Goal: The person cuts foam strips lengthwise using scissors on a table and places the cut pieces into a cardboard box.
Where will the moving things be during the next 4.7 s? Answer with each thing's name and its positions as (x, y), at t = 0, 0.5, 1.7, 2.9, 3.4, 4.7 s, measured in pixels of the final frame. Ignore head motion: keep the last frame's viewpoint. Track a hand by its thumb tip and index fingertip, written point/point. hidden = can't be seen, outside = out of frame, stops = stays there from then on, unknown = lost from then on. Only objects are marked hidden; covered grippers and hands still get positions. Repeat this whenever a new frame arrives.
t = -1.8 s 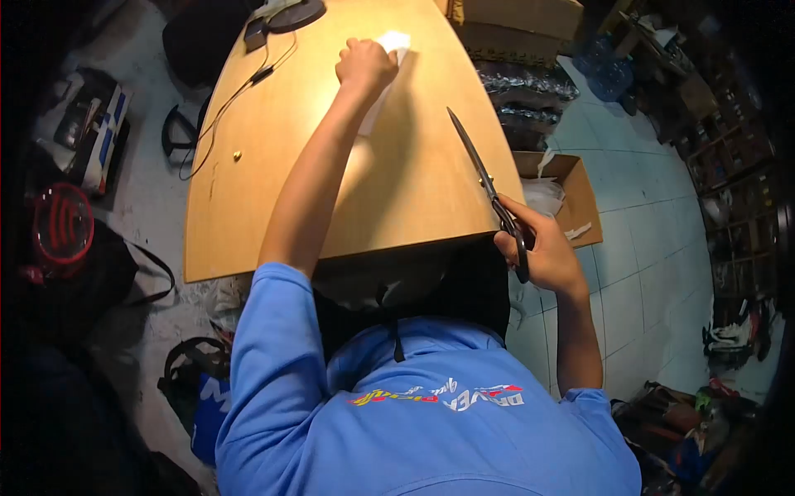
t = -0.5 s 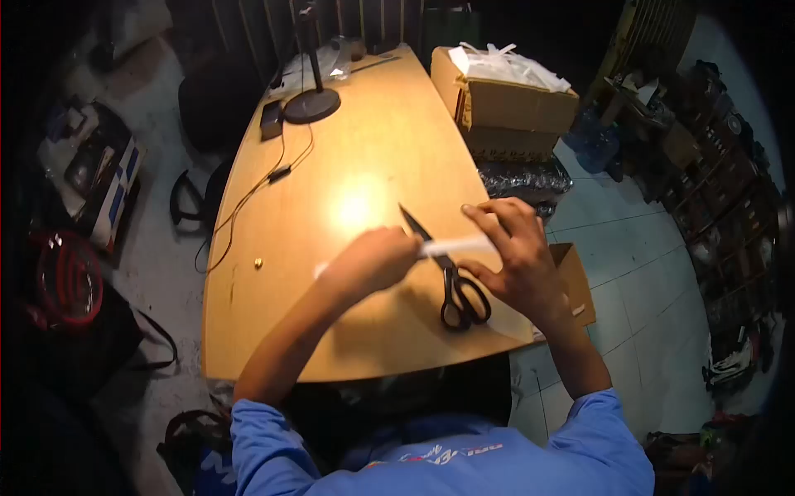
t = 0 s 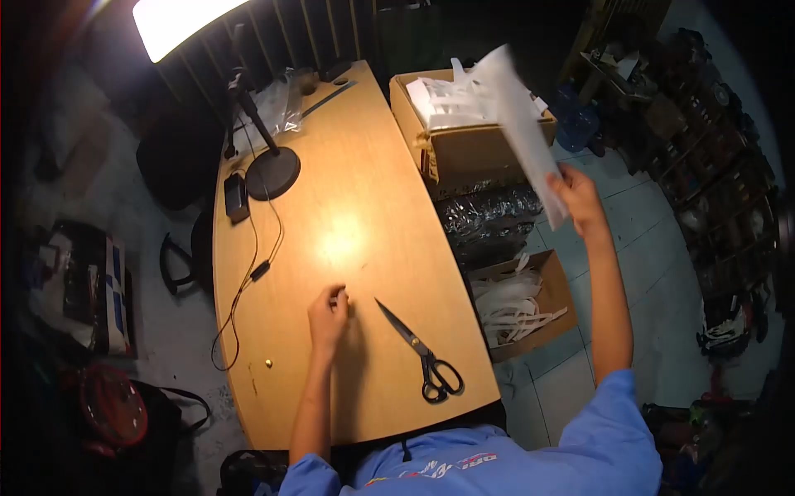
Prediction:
bunch of white foam strips: (524, 134) (496, 88) hidden hidden hidden hidden
wide white foam sheet: hidden hidden hidden (515, 306) (597, 318) (349, 393)
left hand: (343, 294)/(343, 289) (348, 300)/(348, 287) (425, 403)/(429, 395) (498, 392)/(507, 377) (532, 396)/(532, 383) (354, 431)/(353, 420)
right hand: (549, 172)/(543, 171) (496, 91)/(505, 98) (500, 361)/(499, 357) (525, 307)/(526, 309) (638, 337)/(636, 325) (434, 409)/(452, 386)

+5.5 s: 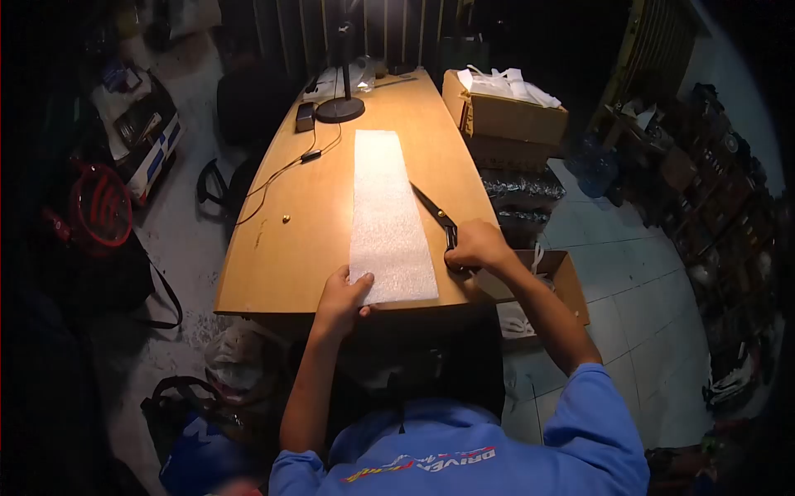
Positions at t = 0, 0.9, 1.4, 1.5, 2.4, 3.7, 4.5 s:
large black scissors: (445, 223) (467, 350) (450, 338) (450, 335) (448, 321) (444, 336) (436, 307)
wide white foam sheet: (388, 213) (393, 217) (400, 220) (403, 220) (405, 227) (394, 231) (398, 239)
left hand: (373, 273)/(372, 269) (389, 271)/(383, 264) (397, 275)/(389, 265) (398, 277)/(391, 267) (402, 291)/(396, 275) (391, 299)/(379, 276) (396, 315)/(386, 285)
right hand: (452, 257)/(464, 254) (460, 393)/(460, 380) (439, 370)/(448, 368) (440, 371)/(449, 369) (437, 349)/(445, 354) (442, 370)/(443, 372) (423, 333)/(431, 342)

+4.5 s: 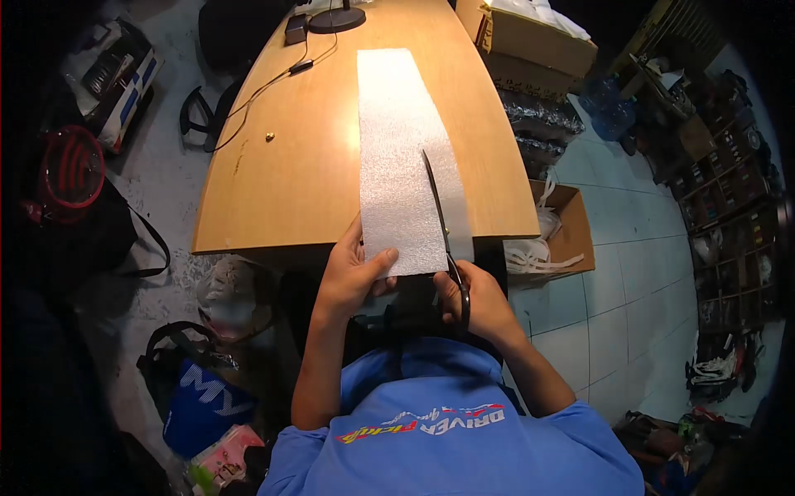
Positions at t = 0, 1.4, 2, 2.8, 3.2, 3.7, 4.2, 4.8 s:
large black scissors: (446, 241) (424, 251) (418, 223) (397, 183) (381, 153) (366, 138) (356, 118) (336, 106)
wide white foam sheet: (404, 155) (375, 167) (385, 180) (370, 184) (361, 187) (351, 186) (346, 184) (335, 184)
left hand: (399, 250)/(386, 211) (371, 272)/(342, 218) (377, 301)/(354, 239) (361, 308)/(336, 243) (356, 306)/(334, 241) (349, 314)/(332, 249) (340, 320)/(329, 255) (331, 317)/(323, 257)
right hand: (432, 274)/(439, 283) (408, 262)/(410, 288) (402, 242)/(420, 273) (377, 178)/(398, 229) (362, 155)/(391, 199) (348, 137)/(379, 170) (335, 113)/(361, 141) (319, 98)/(340, 121)

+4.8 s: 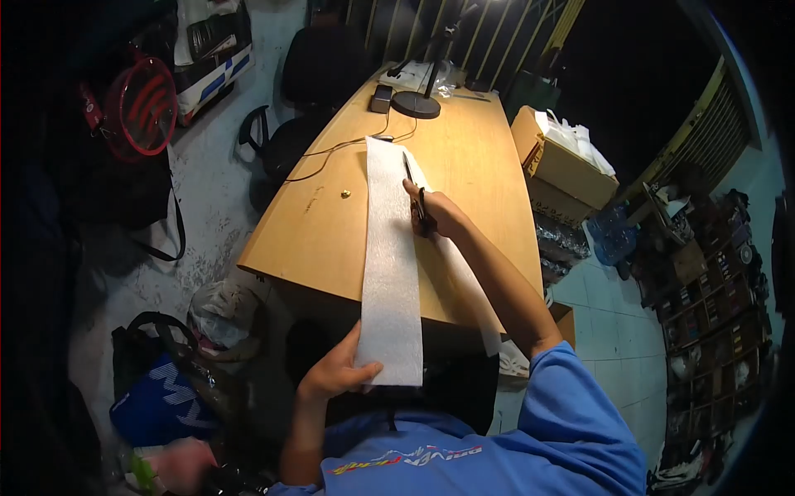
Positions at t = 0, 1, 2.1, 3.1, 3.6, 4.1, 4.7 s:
large black scissors: (416, 193) (455, 219) (452, 188) (505, 125) (513, 331) (487, 386) (466, 371)
wide white foam sheet: (391, 258) (421, 266) (423, 268) (422, 260) (422, 260) (432, 239) (438, 239)
left hand: (385, 368)/(381, 318) (434, 178)/(431, 164) (430, 192)/(428, 174) (437, 179)/(432, 165) (392, 334)/(378, 334) (441, 314)/(436, 315) (448, 317)/(445, 312)
right hand: (405, 181)/(414, 206) (441, 206)/(452, 238) (442, 179)/(451, 203) (510, 121)/(497, 136) (518, 368)/(501, 363) (489, 423)/(472, 413) (463, 408)/(450, 400)

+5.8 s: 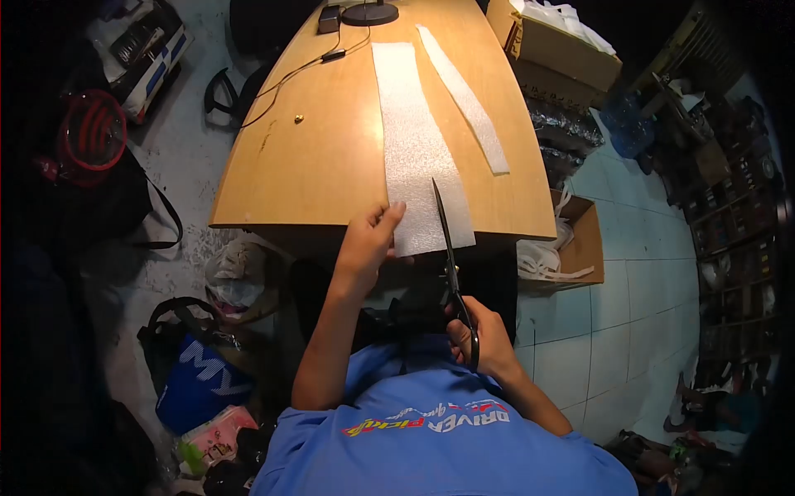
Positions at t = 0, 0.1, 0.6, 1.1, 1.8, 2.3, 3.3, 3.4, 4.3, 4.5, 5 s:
large black scissors: (452, 273) (448, 273) (445, 255) (437, 248) (440, 231) (437, 237) (431, 225) (435, 214) (431, 219) (435, 209) (430, 194)
wide white foam sheet: (415, 146) (413, 146) (412, 145) (410, 158) (417, 171) (416, 172) (412, 193) (419, 190) (414, 185) stops
left hand: (404, 203)/(412, 214) (397, 187)/(402, 206) (404, 197)/(404, 211) (387, 191)/(389, 210) (406, 201)/(400, 223) (389, 143)/(388, 163) (382, 127)/(386, 145) (395, 136)/(395, 150) (383, 122)/(385, 146) (396, 134)/(397, 160) (385, 139)/(392, 164)
right hand: (449, 324)/(448, 317) (441, 325)/(445, 318) (439, 299)/(441, 299) (425, 293)/(432, 291) (432, 272)/(434, 281) (425, 280)/(431, 287) (418, 271)/(430, 267) (421, 259)/(428, 263) (412, 268)/(430, 255) (417, 256)/(432, 248) (417, 244)/(434, 239)

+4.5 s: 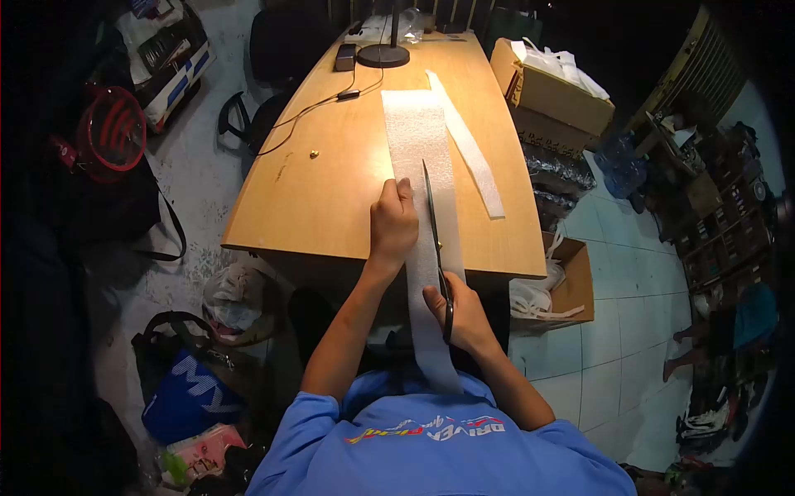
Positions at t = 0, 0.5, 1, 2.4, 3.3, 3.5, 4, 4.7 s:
large black scissors: (437, 248) (434, 234) (430, 242) (427, 144) (421, 83) (449, 62) (525, 106) (484, 199)
wide white foam sheet: (422, 226) (417, 224) (413, 234) (403, 203) (404, 176) (403, 159) (415, 162) (394, 142)
long narrow white foam strip: hidden hidden hidden (441, 231) (460, 214) stops
left hand: (406, 178)/(405, 201) (397, 182)/(401, 205) (391, 154)/(392, 174) (406, 96)/(404, 118) (387, 62)/(400, 79) (411, 136)/(413, 138) (386, 182)/(384, 176) (385, 184)/(376, 179)
right hand: (420, 289)/(432, 283) (420, 278)/(435, 275) (413, 285)/(425, 276) (413, 162)/(420, 187) (401, 109)/(412, 116) (418, 85)/(429, 90) (491, 108)/(499, 108) (498, 224)/(476, 233)

